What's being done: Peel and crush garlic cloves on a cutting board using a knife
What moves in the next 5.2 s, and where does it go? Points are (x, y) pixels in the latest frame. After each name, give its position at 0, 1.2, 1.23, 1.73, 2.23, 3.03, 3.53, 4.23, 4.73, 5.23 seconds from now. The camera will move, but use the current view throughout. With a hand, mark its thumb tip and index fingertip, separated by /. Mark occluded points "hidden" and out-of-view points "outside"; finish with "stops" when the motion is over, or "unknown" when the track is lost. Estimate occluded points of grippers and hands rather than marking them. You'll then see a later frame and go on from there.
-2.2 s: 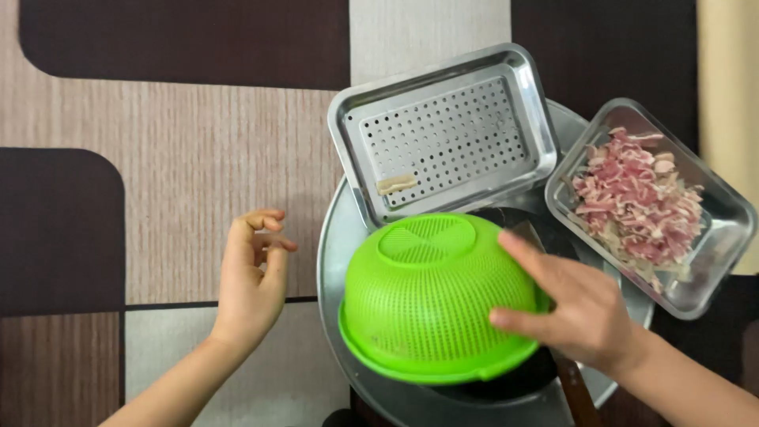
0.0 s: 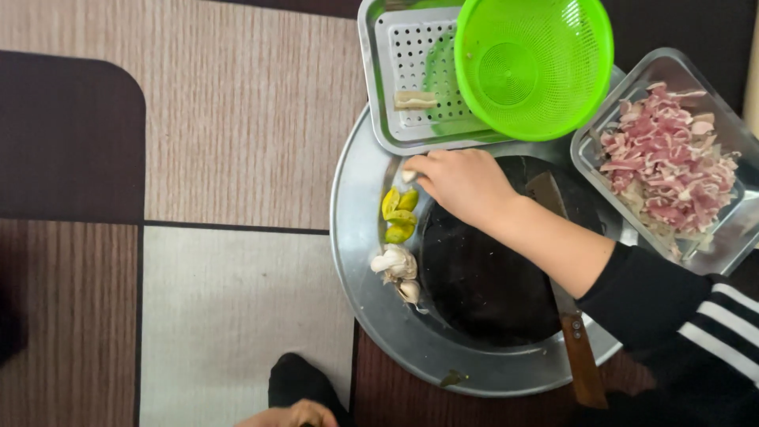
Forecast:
large knife with wooden handle: (567, 299) (567, 299) (567, 299) (567, 299) (567, 299) (567, 299) (567, 299) (567, 299) (567, 299) (588, 239)
white garlic bulb: (394, 263) (379, 304) (380, 303) (389, 299) (388, 301) (401, 293) stops
garlic clove: (408, 176) (417, 317) (418, 316) (419, 303) hidden hidden (499, 155) (517, 150) (534, 166) (524, 179)
right hand: (423, 178)/(416, 168) (424, 326)/(431, 313) (425, 327)/(429, 312) (424, 321)/(428, 298) (465, 257)/(460, 238) unknown

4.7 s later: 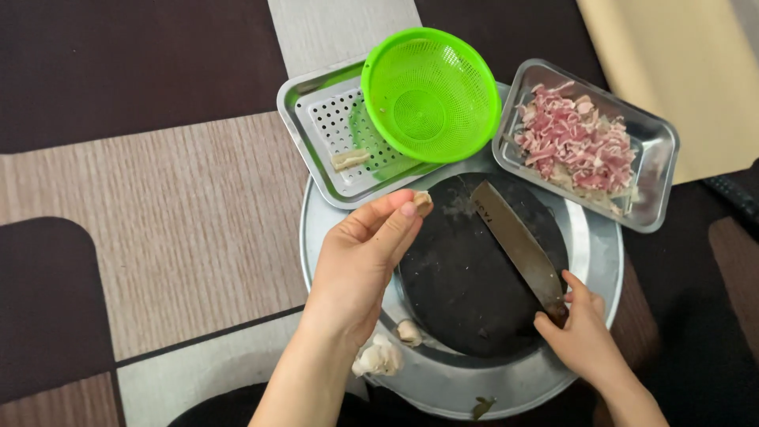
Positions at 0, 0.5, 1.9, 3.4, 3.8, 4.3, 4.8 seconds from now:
large knife with wooden handle: (536, 270) (489, 241) (443, 235) (464, 226) (462, 237) (447, 231) (455, 229)
garlic clove: (421, 203) (421, 215) (453, 232) (427, 234) (419, 226) (402, 226) (381, 235)
left hand: (407, 213)/(414, 201) (420, 226)/(424, 203) (439, 250)/(453, 231) (423, 246)/(428, 222) (410, 234)/(409, 216) (408, 238)/(402, 212) (384, 255)/(398, 226)
right hand: (543, 318)/(571, 277) (492, 308)/(479, 268) (448, 304)/(465, 237) (491, 251)/(460, 290) (498, 237)/(474, 311) (474, 246)/(435, 285) (479, 240)/(445, 270)

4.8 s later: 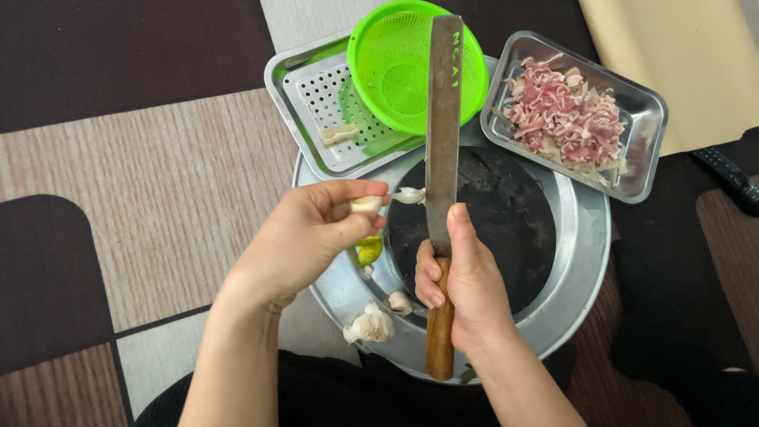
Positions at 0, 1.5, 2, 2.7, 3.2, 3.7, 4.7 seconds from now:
large knife with wooden handle: (441, 199) (424, 200) (413, 208) (409, 215) (418, 216) (410, 205) (414, 221)
garlic clove: (366, 205) (372, 186) (390, 199) (386, 204) (376, 204) (375, 200) (383, 208)
left hand: (370, 224)/(384, 197) (370, 199)/(374, 182) (390, 218)/(396, 194) (384, 217)/(391, 209) (373, 209)/(383, 200) (372, 215)/(378, 185) (377, 216)/(379, 197)
right hand: (464, 208)/(432, 239) (440, 245)/(419, 202) (438, 234)/(399, 205) (430, 232)/(394, 213) (439, 225)/(411, 232) (440, 227)/(400, 241) (439, 215)/(409, 254)

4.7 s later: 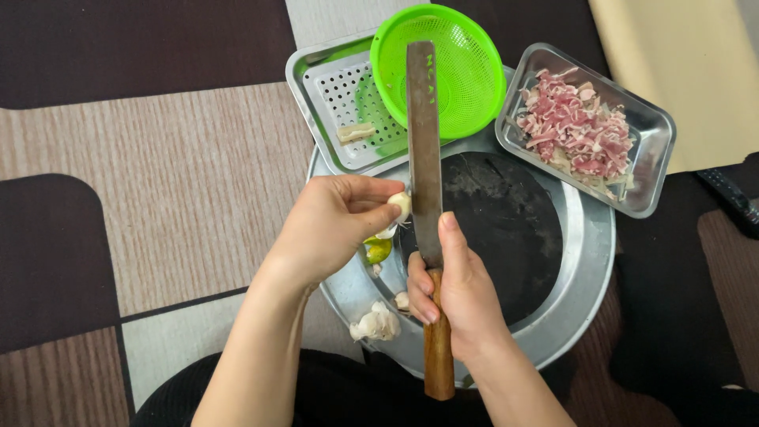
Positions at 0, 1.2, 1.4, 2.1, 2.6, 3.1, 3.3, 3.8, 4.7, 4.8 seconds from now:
large knife with wooden handle: (429, 221) (421, 211) (420, 211) (419, 230) (424, 232) (412, 213) (414, 214) (427, 235) (422, 219) (423, 217)
garlic clove: (400, 206) (388, 192) (391, 196) (386, 194) (379, 188) (389, 202) (389, 201) (380, 192) (383, 195) (388, 198)
left hand: (394, 214)/(396, 195) (389, 208)/(389, 184) (388, 216)/(391, 188) (388, 212)/(389, 187) (378, 202)/(383, 180) (381, 222)/(390, 192) (378, 223)/(392, 192) (381, 210)/(389, 175) (385, 206)/(386, 186) (391, 210)/(391, 188)
right hand: (456, 217)/(423, 253) (449, 227)/(418, 281) (444, 225)/(412, 258) (445, 219)/(408, 255) (448, 227)/(421, 282) (433, 229)/(395, 204) (441, 226)/(414, 268) (452, 222)/(416, 245) (449, 229)/(404, 254) (452, 227)/(405, 258)

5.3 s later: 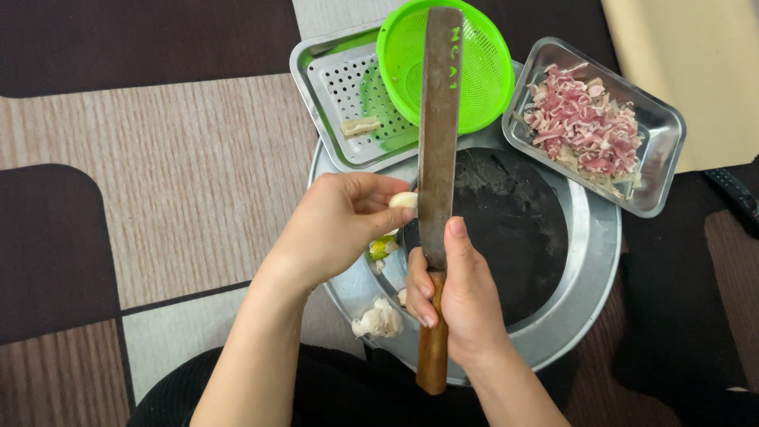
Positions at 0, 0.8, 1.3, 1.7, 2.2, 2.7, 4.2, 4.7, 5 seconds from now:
large knife with wooden handle: (435, 204) (431, 216) (432, 221) (376, 249) (371, 262) (414, 252) (473, 259) (475, 244) (467, 242)
garlic clove: (403, 203) (397, 200) (377, 164) (496, 232) (461, 249) (470, 253) hidden hidden hidden
garlic clove: (403, 297) (403, 297) (403, 297) (403, 297) (403, 297) (403, 297) hidden (385, 254) (378, 255)
left hand: (403, 221)/(404, 198) (393, 210)/(403, 193) (375, 184)/(377, 152) (487, 252)/(489, 222) (455, 251)/(463, 237) (358, 312)/(363, 286) (400, 295)/(389, 275) (391, 273)/(383, 249) (415, 255)/(396, 242)
right hand: (462, 219)/(431, 283) (457, 210)/(425, 257) (452, 215)/(410, 232) (389, 267)/(384, 282) (395, 283)/(386, 270) (425, 243)/(406, 248) (491, 207)/(501, 288) (505, 221)/(432, 249) (498, 225)/(427, 251)

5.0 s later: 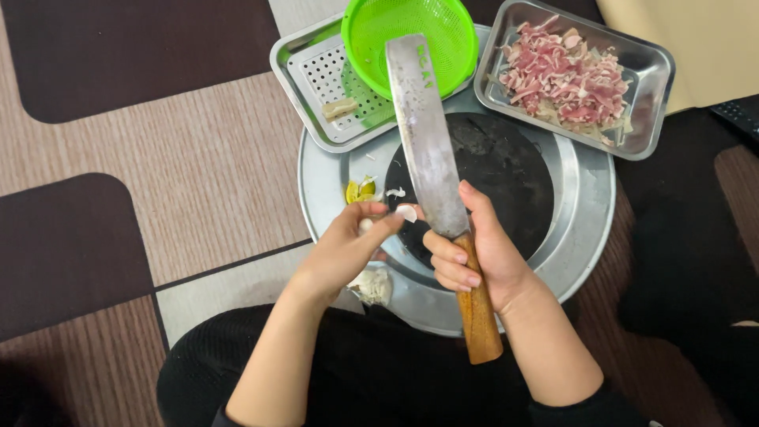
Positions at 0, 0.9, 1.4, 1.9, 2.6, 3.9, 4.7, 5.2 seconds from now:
large knife with wooden handle: (441, 202) (433, 206) (438, 193) (408, 179) (406, 182) (418, 189) (404, 187) (399, 196)
garlic clove: (366, 225) (347, 215) (368, 150) (388, 169) (387, 171) (372, 179) (382, 176) (380, 177)
left hand: (396, 220)/(385, 213) (359, 217)/(365, 208) (360, 148)/(369, 135) (381, 166)/(398, 169) (393, 173)/(400, 175) (371, 181)/(373, 182) (371, 169)/(386, 184) (372, 175)/(384, 181)
right hand: (469, 182)/(405, 214) (450, 191)/(404, 195) (457, 184)/(453, 257) (426, 190)/(392, 176) (424, 188)/(400, 218) (438, 182)/(418, 229) (425, 175)/(416, 250) (417, 171)/(407, 242)

